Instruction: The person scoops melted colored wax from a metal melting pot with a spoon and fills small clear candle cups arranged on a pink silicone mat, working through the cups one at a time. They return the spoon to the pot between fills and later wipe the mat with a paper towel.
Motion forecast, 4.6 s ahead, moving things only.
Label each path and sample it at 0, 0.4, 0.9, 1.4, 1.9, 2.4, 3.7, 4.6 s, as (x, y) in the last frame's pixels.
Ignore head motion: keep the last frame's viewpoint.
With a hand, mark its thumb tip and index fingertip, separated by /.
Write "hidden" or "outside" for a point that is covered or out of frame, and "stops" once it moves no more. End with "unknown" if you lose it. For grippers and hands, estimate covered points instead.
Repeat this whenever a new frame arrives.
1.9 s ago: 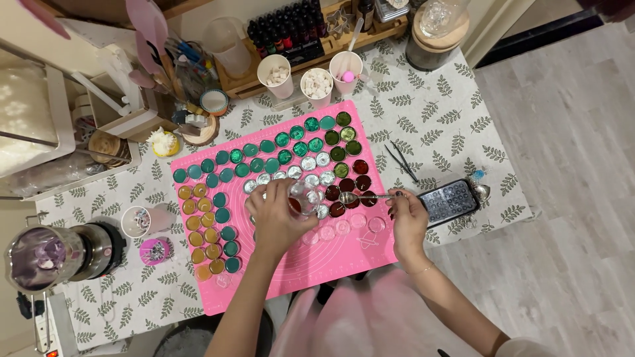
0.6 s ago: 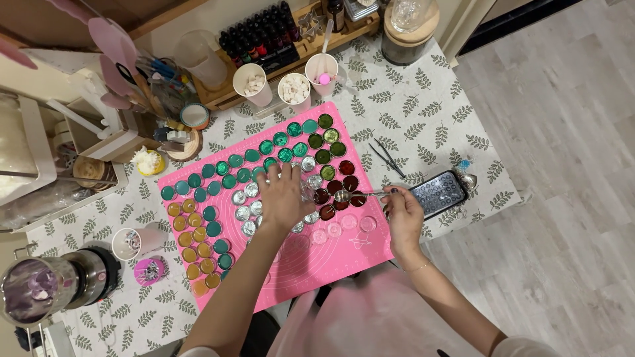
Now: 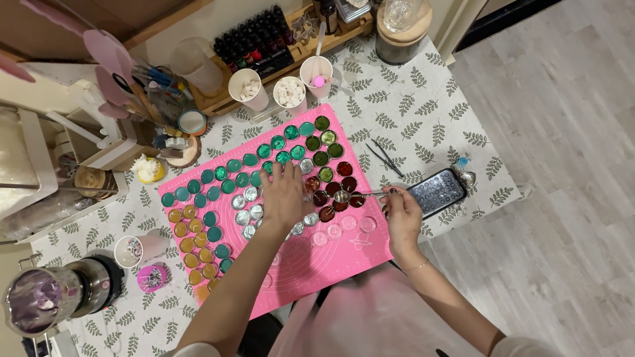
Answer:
small clear plastic beaker: (303, 188) (302, 188) (303, 186) (306, 184) (311, 178) (313, 179) (293, 198) (311, 186)
left hand: (309, 209)/(294, 172) (307, 208)/(294, 172) (307, 208)/(295, 172) (304, 204)/(300, 170) (304, 197)/(304, 168) (307, 202)/(309, 164) (302, 219)/(283, 181) (302, 201)/(310, 166)

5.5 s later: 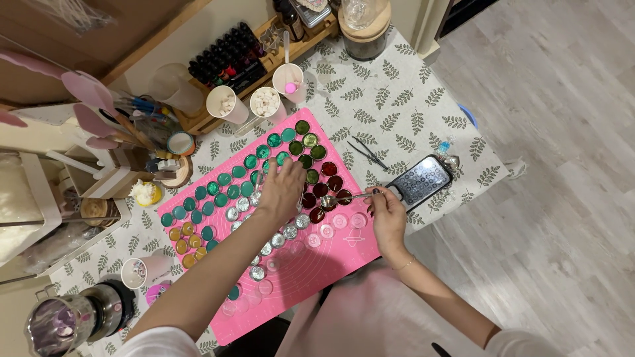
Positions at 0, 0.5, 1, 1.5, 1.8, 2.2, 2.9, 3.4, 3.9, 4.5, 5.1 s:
small clear plastic beaker: (300, 186) (298, 189) (297, 189) (291, 192) (279, 217) (262, 226) outside outside outside (115, 343) (243, 295)
metal spoon: (351, 197) (352, 198) (351, 197) (358, 193) (347, 191) (325, 184) (221, 229) (144, 265) (157, 268) (148, 261) (148, 261)
left hand: (291, 206)/(294, 172) (290, 209)/(293, 174) (290, 211)/(292, 172) (302, 213)/(278, 180) (296, 235)/(267, 203) (282, 242)/(251, 212) (166, 344)/outside outside outside/(104, 354) (141, 344)/(89, 334) (264, 306)/(228, 269)
right hand: (377, 194)/(367, 191) (376, 194)/(367, 191) (376, 193)/(366, 191) (384, 193)/(375, 187) (370, 189)/(362, 185) (345, 182)/(338, 179) (223, 238)/(218, 230) (123, 286)/(116, 279) (147, 292)/(131, 288) (188, 275)/(184, 255) (419, 349)/(428, 350)

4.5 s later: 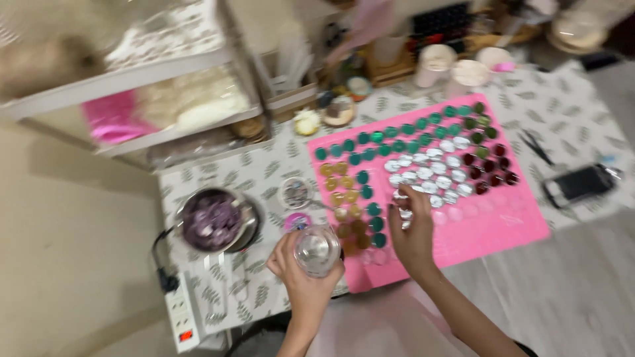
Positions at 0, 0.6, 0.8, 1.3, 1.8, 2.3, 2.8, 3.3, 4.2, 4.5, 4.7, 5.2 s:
small clear plastic beaker: (316, 250) (490, 231) (562, 233) (585, 243) (559, 219) (505, 242) (463, 250) (442, 243) (413, 246) (406, 247) (389, 250) (285, 269)
white paper towel: hidden hidden hidden hidden outside (533, 222) (469, 217) (463, 216) (465, 230) (459, 240) (457, 217) (415, 221)
left hand: (335, 261)/(300, 232) (500, 249)/(489, 201) (561, 259)/(563, 207) (581, 268)/(587, 215) (559, 245)/(562, 195) (509, 265)/(505, 213) (478, 269)/(465, 222) (458, 262)/(438, 219) (427, 260)/(405, 222) (422, 261)/(396, 220) (405, 267)/(377, 228) (307, 272)/(269, 262)
right hand: (393, 207)/(399, 186) outside outside outside outside (579, 237)/(533, 213) (483, 231)/(477, 225) (480, 229)/(469, 212) (479, 235)/(463, 218) (471, 239)/(456, 234) (473, 227)/(459, 214) (438, 218)/(424, 200)

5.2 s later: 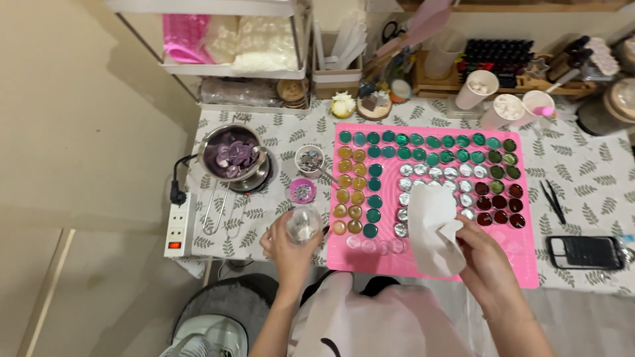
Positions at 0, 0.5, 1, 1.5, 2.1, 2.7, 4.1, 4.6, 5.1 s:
white paper towel: (435, 229) (406, 233) (391, 224) (323, 207) (337, 211) (381, 241) (484, 266) (517, 222) (572, 201)
black tweezers: (554, 201) (554, 201) (554, 201) (554, 201) (554, 201) (554, 201) (554, 201) (540, 213) (612, 195)
left hand: (322, 235)/(293, 213) (323, 233)/(295, 207) (326, 234)/(288, 208) (304, 212)/(313, 205) (312, 209)/(322, 202) (317, 223)/(333, 214) (483, 253)/(482, 257) (508, 229)/(507, 218) (567, 204)/(560, 194)
right hand: (459, 232)/(450, 214) (426, 229)/(416, 218) (413, 223)/(399, 211) (369, 212)/(358, 198) (385, 205)/(371, 195) (438, 231)/(425, 234) (522, 263)/(513, 247) (540, 224)/(551, 218) (613, 207)/(618, 202)

